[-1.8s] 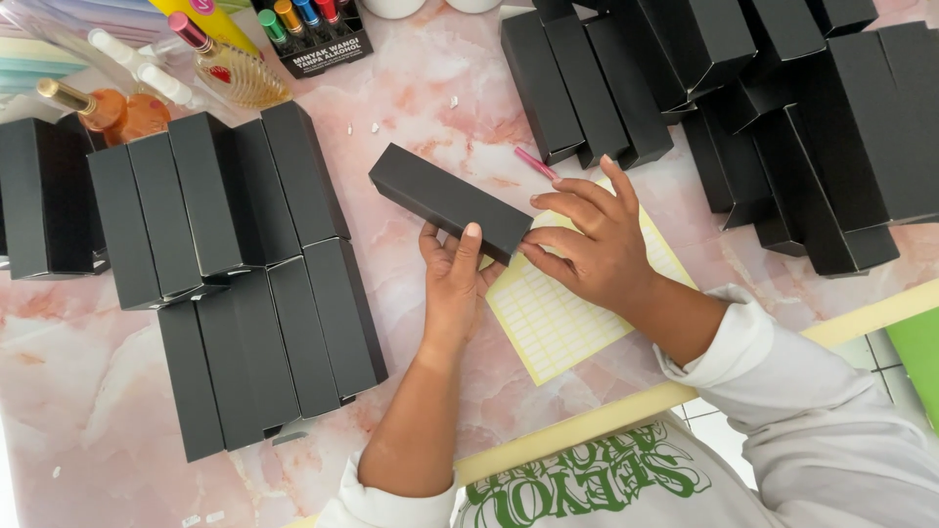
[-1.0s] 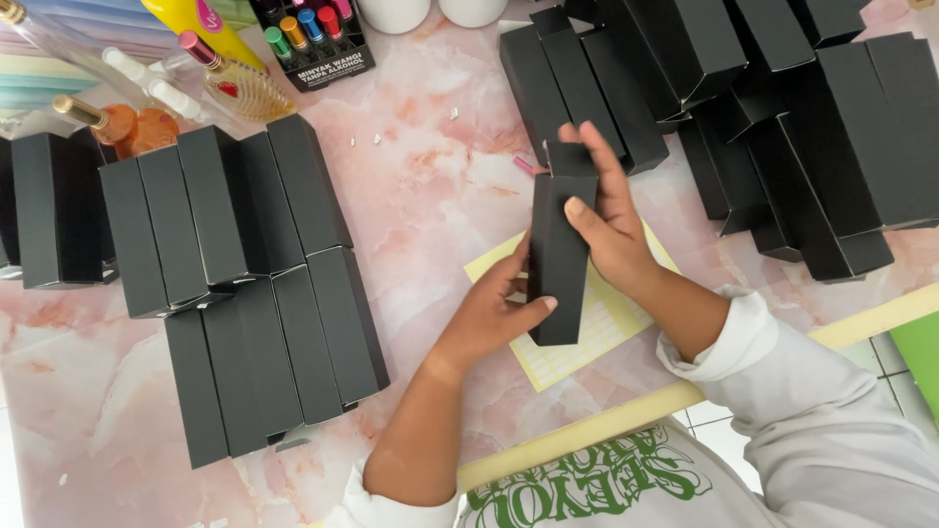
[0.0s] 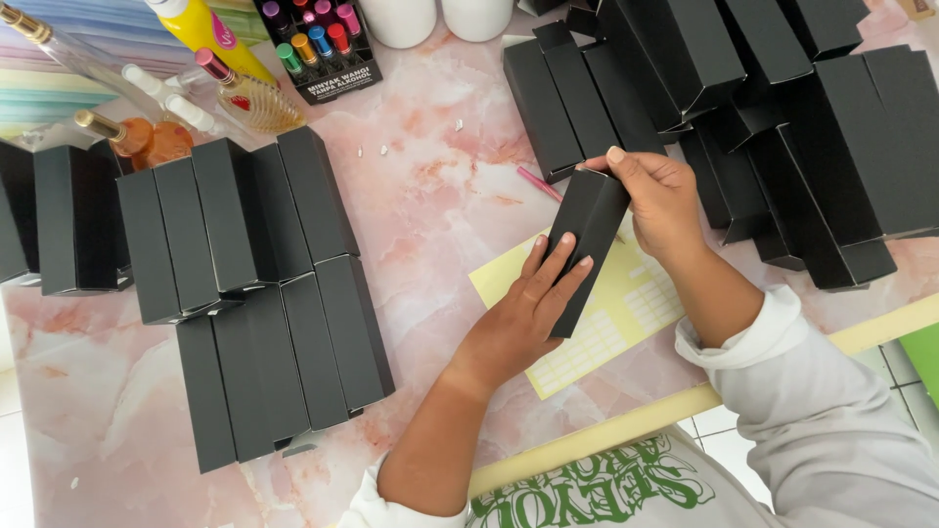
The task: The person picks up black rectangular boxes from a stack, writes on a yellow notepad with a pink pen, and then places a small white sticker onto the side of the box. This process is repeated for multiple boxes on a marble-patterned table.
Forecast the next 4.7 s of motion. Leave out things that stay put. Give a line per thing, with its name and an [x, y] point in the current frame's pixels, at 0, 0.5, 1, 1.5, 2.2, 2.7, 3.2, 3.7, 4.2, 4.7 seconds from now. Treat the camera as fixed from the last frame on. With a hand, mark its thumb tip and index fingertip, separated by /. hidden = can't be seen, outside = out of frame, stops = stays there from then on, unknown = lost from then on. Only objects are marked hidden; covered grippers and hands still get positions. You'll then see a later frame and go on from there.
black rectangular box: [582, 249] [588, 255] [556, 233] [300, 189] [268, 203] stops
black rectangular box: [540, 109] [540, 109] [540, 109] [540, 109] [540, 109] [540, 109] [540, 109] [550, 106] [453, 200] [513, 244]
left hand: [554, 334]/[589, 263] [578, 343]/[599, 268] [568, 327]/[574, 308] [340, 275]/[316, 252] [371, 280]/[302, 241] [472, 255]/[463, 232] [502, 191]/[479, 165] [549, 154]/[551, 144] [493, 252]/[440, 214] [496, 301]/[460, 255]
right hand: [610, 148]/[595, 157] [620, 168]/[584, 170] [580, 184]/[558, 158] [295, 141]/[287, 92] [291, 167]/[278, 127] [486, 258]/[468, 243] [531, 190]/[519, 150] [547, 177]/[537, 151] [505, 326]/[521, 225] [565, 177]/[574, 152]

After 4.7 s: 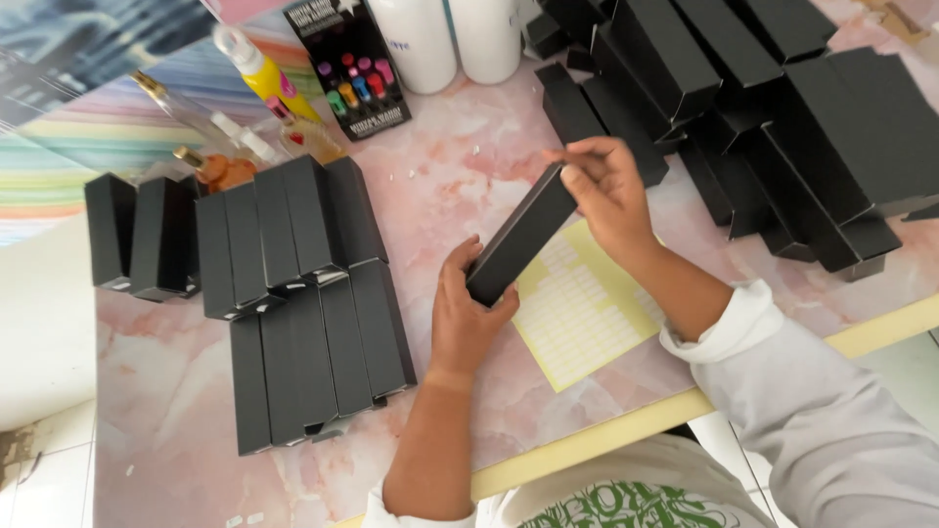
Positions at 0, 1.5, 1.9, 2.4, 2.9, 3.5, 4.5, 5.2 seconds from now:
black rectangular box: [524, 235] [514, 230] [528, 249] [525, 227] [554, 226] [540, 230] [508, 225] [471, 249]
left hand: [511, 291]/[476, 246] [464, 264]/[450, 220] [519, 281]/[443, 229] [493, 263]/[484, 252] [562, 308]/[542, 249] [571, 306]/[514, 233] [562, 307]/[463, 227] [434, 264]/[400, 252]
right hand: [567, 171]/[574, 150] [565, 191]/[550, 193] [572, 182]/[559, 203] [562, 192]/[554, 157] [597, 168]/[580, 149] [543, 226]/[554, 160] [532, 247]/[564, 261] [536, 248]/[535, 227]

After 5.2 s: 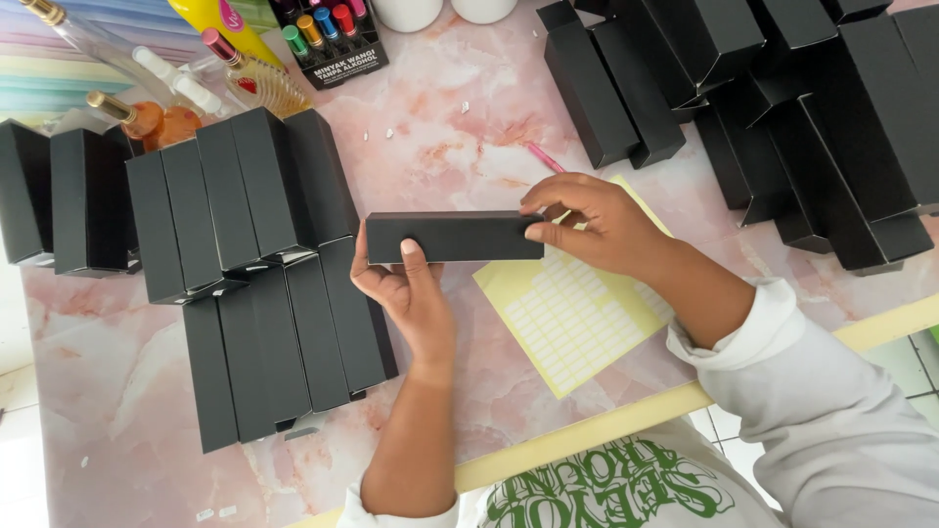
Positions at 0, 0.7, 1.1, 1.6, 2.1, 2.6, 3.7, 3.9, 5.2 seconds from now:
black rectangular box: [455, 236] [510, 228] [514, 230] [513, 236] [518, 237] [526, 241] [521, 224] [519, 226] [508, 238]
left hand: [412, 251]/[372, 236] [491, 275]/[478, 258] [508, 279]/[480, 247] [510, 275]/[499, 262] [523, 292]/[439, 212] [483, 260]/[475, 246] [468, 263]/[444, 218] [468, 256]/[460, 220] [431, 250]/[423, 211]
right hand: [529, 236]/[529, 212] [556, 256]/[542, 217] [548, 252]/[540, 227] [536, 260]/[528, 244] [543, 251]/[536, 241] [555, 222]/[547, 186] [566, 198]/[556, 155] [565, 205]/[559, 165] [555, 206]/[541, 203]

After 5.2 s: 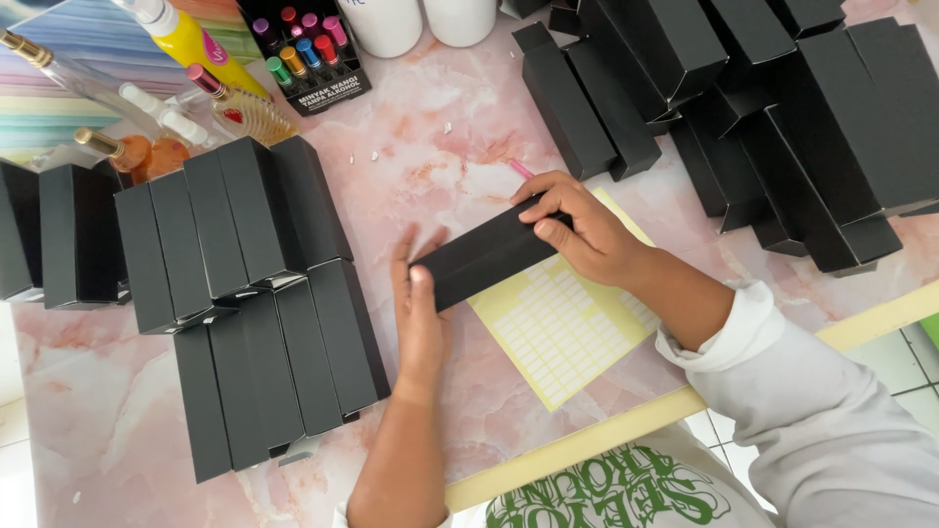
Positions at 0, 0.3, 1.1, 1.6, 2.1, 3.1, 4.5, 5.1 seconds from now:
left hand: [417, 267]/[408, 229] [457, 268]/[444, 256] [457, 259]/[454, 253] [430, 258]/[435, 252] [447, 262]/[449, 251] [459, 276]/[418, 242] [488, 286]/[464, 275] [485, 277]/[468, 273]
right hand: [535, 220]/[522, 218] [539, 198]/[517, 201] [575, 155]/[522, 180] [552, 189]/[524, 164] [563, 170]/[528, 165] [556, 263]/[522, 178] [532, 250]/[527, 232] [523, 260]/[513, 222]

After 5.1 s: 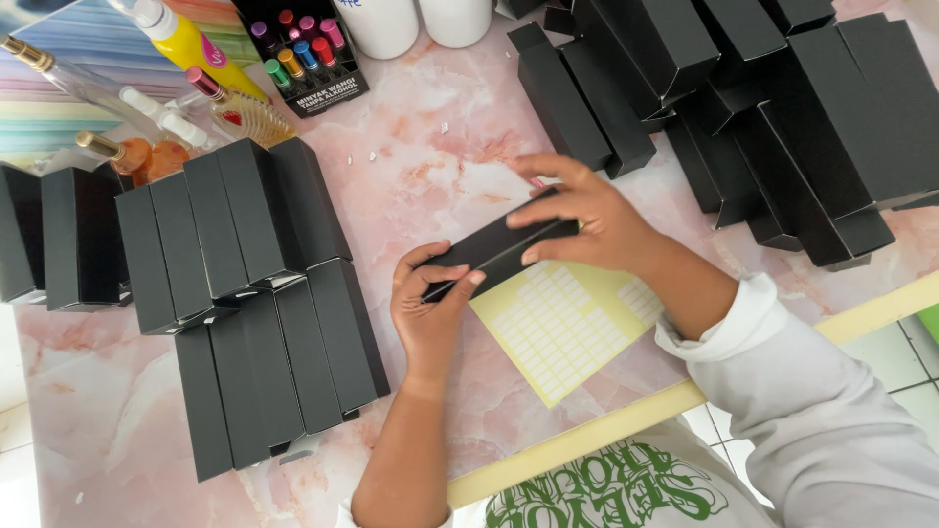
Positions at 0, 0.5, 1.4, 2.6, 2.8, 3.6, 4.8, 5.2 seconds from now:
black rectangular box: [496, 245] [490, 245] [503, 254] [530, 267] [559, 233] [550, 251] [553, 234] [542, 237]
left hand: [481, 274]/[465, 269] [461, 267]/[431, 247] [450, 273]/[448, 264] [570, 327]/[501, 258] [570, 352]/[519, 243] [578, 360]/[507, 240] [547, 319]/[539, 253] [547, 314]/[506, 238]
right hand: [519, 256]/[509, 218] [552, 189]/[527, 192] [533, 257]/[515, 206] [528, 279]/[529, 203] [575, 171]/[566, 138] [582, 159]/[564, 156] [577, 167]/[567, 134] [548, 198]/[560, 131]

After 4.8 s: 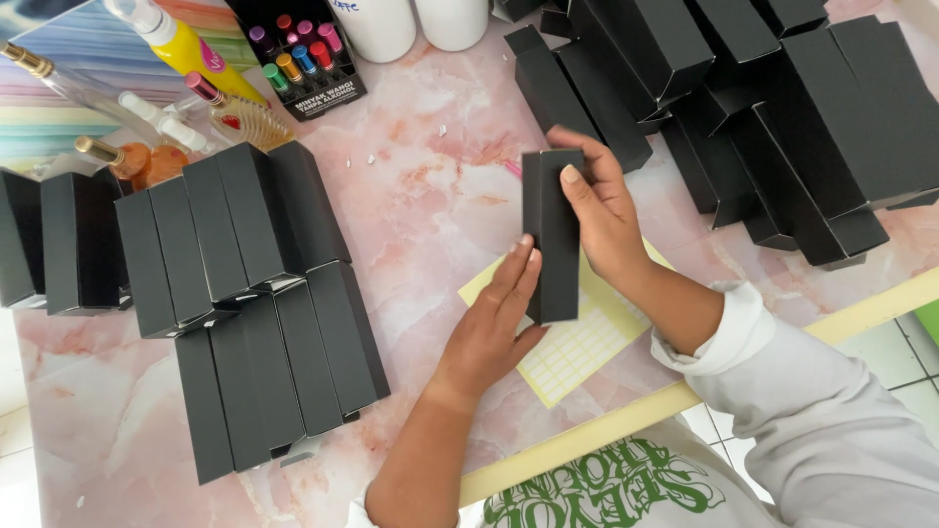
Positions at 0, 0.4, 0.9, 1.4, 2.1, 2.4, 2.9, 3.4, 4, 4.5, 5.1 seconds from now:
black rectangular box: [553, 235] [543, 237] [511, 224] [496, 226] [446, 229] [424, 215] [440, 209] [436, 204] stops
pink pen: [512, 169] [512, 169] [512, 169] [512, 169] [512, 169] [542, 186] [547, 192] [565, 214] [557, 245] stops
left hand: [548, 318]/[540, 253] [548, 314]/[506, 238] [496, 279]/[463, 229] [513, 285]/[451, 236] [472, 266]/[431, 229] [456, 261]/[413, 228] [462, 256]/[420, 223] [459, 250]/[416, 218] stops
right hand: [577, 167]/[567, 134] [549, 199]/[560, 131] [506, 268]/[501, 203] [500, 268]/[493, 197] [501, 272]/[488, 213] [548, 218]/[562, 205] [569, 231]/[592, 227] [527, 273]/[528, 260] [508, 273]/[535, 280] stops

